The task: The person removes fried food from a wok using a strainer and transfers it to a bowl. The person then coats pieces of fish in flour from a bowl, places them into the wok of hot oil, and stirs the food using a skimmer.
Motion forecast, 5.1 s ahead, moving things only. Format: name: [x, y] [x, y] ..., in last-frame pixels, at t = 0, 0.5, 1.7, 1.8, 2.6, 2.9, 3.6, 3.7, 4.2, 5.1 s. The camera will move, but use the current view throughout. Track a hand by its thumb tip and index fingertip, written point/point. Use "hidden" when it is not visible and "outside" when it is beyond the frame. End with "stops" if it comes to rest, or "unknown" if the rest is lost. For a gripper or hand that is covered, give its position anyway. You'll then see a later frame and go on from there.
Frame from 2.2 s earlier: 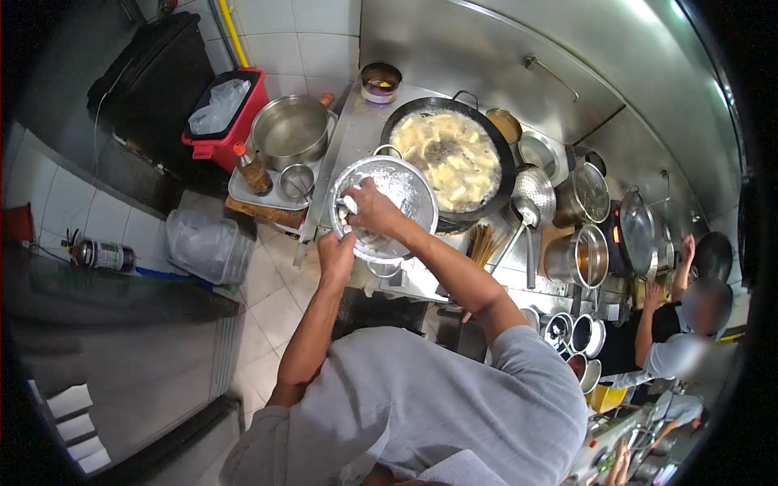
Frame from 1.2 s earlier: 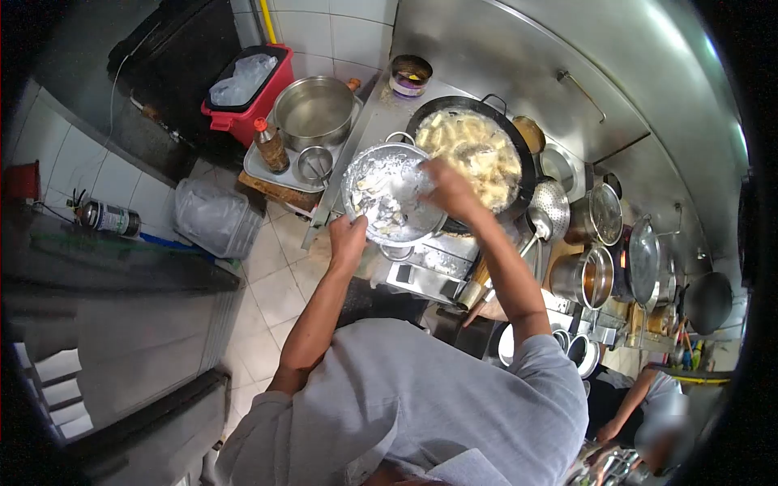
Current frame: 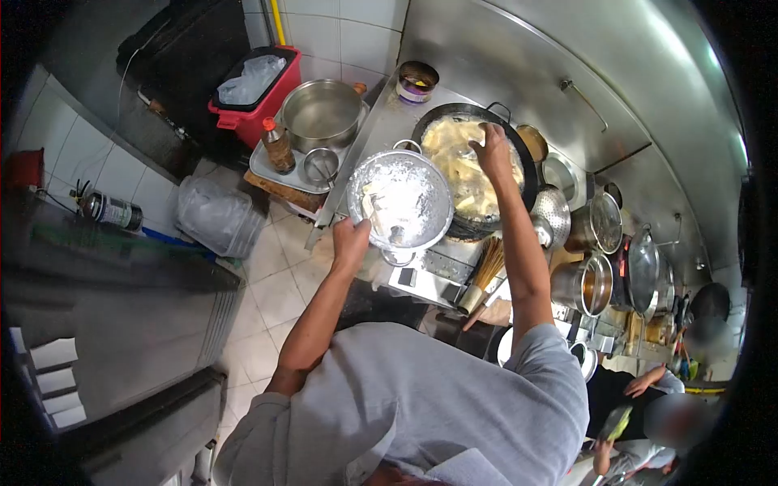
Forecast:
two-handled steel colander: [400, 200] [405, 204] [413, 201] [416, 200] [409, 200] [426, 221] outside outside outside outside
steel bowl for floured fish: hidden hidden hidden hidden hidden hidden outside outside outside [488, 426]
left hand: [367, 220]/[374, 220] [372, 224]/[376, 227] [378, 222]/[382, 224] [381, 221]/[385, 223] [370, 221]/[371, 226] [383, 231]/[386, 234] [439, 463]/[440, 463] [420, 481]/[420, 482] outside [470, 404]/[472, 404]
right hand: [471, 144]/[482, 125] [395, 223]/[369, 207] [435, 176]/[430, 165] [406, 199]/[397, 192] [419, 204]/[427, 201] [505, 172]/[526, 174] outside outside outside [462, 446]/[457, 444]

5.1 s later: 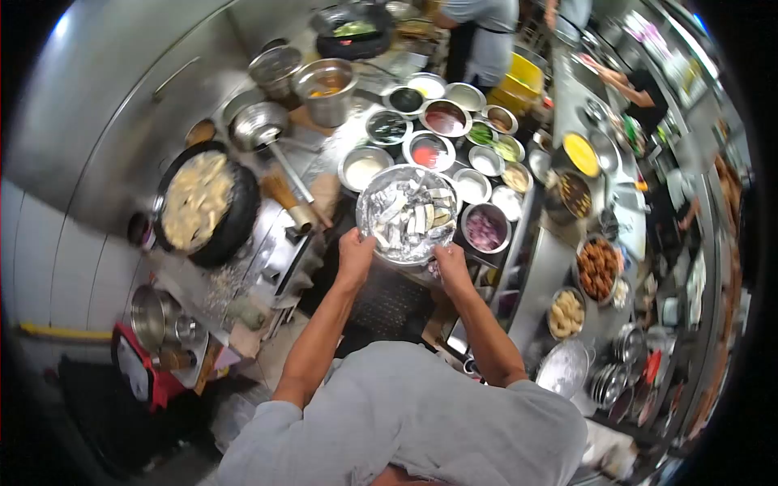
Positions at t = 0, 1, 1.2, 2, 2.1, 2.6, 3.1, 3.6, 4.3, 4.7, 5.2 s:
steel bowl for floured fish: [408, 215] [183, 246] [171, 242] [162, 247] [160, 248] [153, 249] stops
left hand: [375, 236]/[378, 232] [192, 274]/[192, 268] [183, 270]/[181, 264] [175, 271]/[176, 268] [173, 271]/[175, 270] [172, 268]/[171, 264] [171, 273]/[172, 270] stops
right hand: [436, 246]/[433, 251] [209, 253]/[173, 263] [188, 246]/[163, 263] [164, 192]/[146, 186] [172, 187]/[155, 181] [176, 266]/[154, 241] [175, 274]/[159, 263] [178, 252]/[162, 248] [160, 209]/[149, 201] [186, 257]/[165, 241] [183, 256]/[167, 246]

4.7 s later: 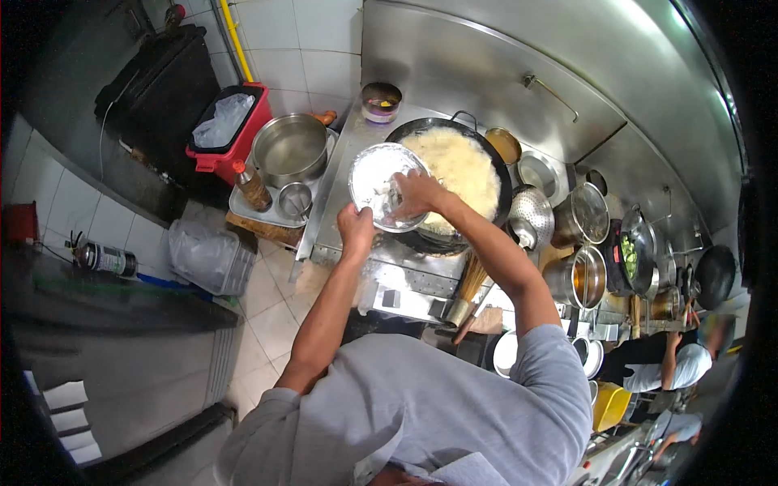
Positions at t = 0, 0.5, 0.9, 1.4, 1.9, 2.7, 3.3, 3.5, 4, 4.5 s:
steel bowl for floured fish: [389, 187] [388, 186] [390, 186] [388, 183] [387, 184] [398, 193] [397, 191] [384, 190] [359, 201] [448, 281]
handful of floured fish pieces: hidden hidden hidden hidden hidden [384, 209] [379, 202] [412, 168] hidden hidden
left hand: [368, 209]/[371, 205] [367, 209]/[370, 205] [370, 208]/[373, 203] [367, 205]/[370, 201] [366, 207]/[369, 201] [368, 212]/[372, 208] [366, 211]/[369, 207] [357, 210]/[360, 206] [330, 224]/[333, 217] [407, 283]/[403, 279]
right hand: [393, 223]/[398, 177] [390, 211]/[394, 181] [405, 183]/[407, 166] [431, 166]/[435, 148] [400, 204]/[393, 187] [395, 211]/[377, 193] [395, 203]/[387, 194] [410, 175]/[407, 158] [451, 161]/[455, 146] [486, 323]/[493, 316]

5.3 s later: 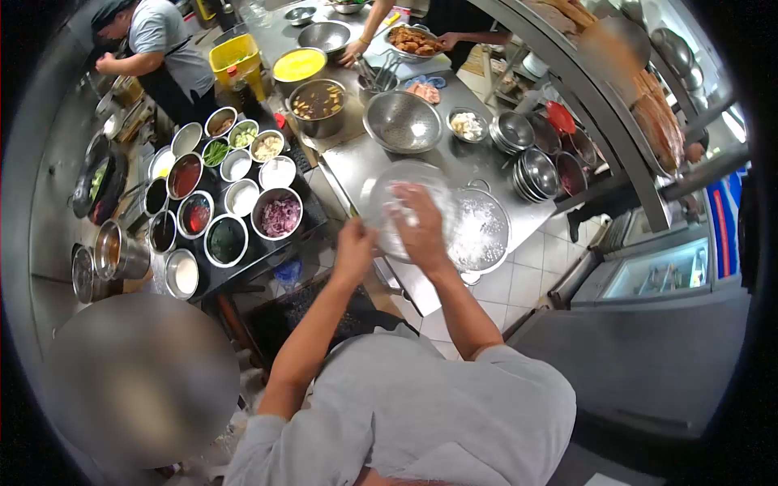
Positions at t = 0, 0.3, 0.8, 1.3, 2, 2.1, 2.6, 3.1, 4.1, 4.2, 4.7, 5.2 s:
steel bowl for floured fish: [410, 210] [473, 222] hidden hidden hidden hidden hidden hidden hidden hidden hidden hidden
long-handled steel ladle: [116, 366] [116, 366] [116, 366] [129, 355] [84, 342] [84, 339] [83, 331] [64, 351] [100, 339] [104, 339] [128, 361] [128, 361]
left hand: [376, 233]/[370, 231] [451, 220]/[447, 213] [233, 302]/[233, 305] [189, 321]/[197, 329] [107, 339]/[108, 344] [104, 333]/[106, 336] [92, 334]/[95, 336] [96, 364]/[96, 361] [175, 325]/[161, 333] [180, 319]/[165, 327] [238, 367]/[243, 361] [251, 390]/[254, 387]
right hand: [393, 208]/[395, 190] [472, 202]/[477, 189] [307, 190]/[311, 177] [141, 306]/[136, 296] [103, 301]/[100, 297] [105, 297]/[103, 294] [121, 297]/[123, 298] [121, 310]/[121, 313] [125, 308]/[129, 307] [119, 318]/[124, 316] [187, 388]/[194, 382] [256, 382]/[250, 377]

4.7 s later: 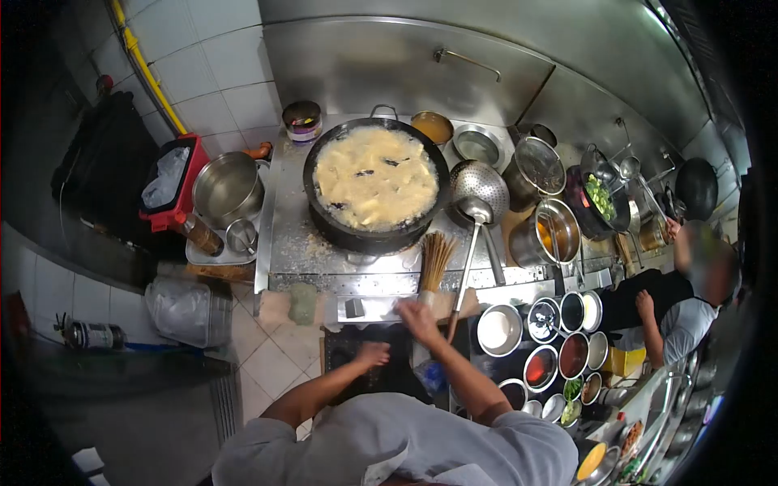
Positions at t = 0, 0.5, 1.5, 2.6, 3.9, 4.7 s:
wire mesh skimmer: [540, 165] [540, 165] [540, 165] [349, 20] [412, 147] [383, 146]
left hand: [386, 344]/[389, 351] [355, 343]/[355, 340] [381, 327]/[386, 325] [295, 377]/[302, 382] stops
right hand: [398, 306]/[398, 311] [360, 351]/[368, 343] [432, 316]/[420, 318] [416, 98]/[409, 73] [462, 221]/[456, 204] [463, 245]/[455, 214]

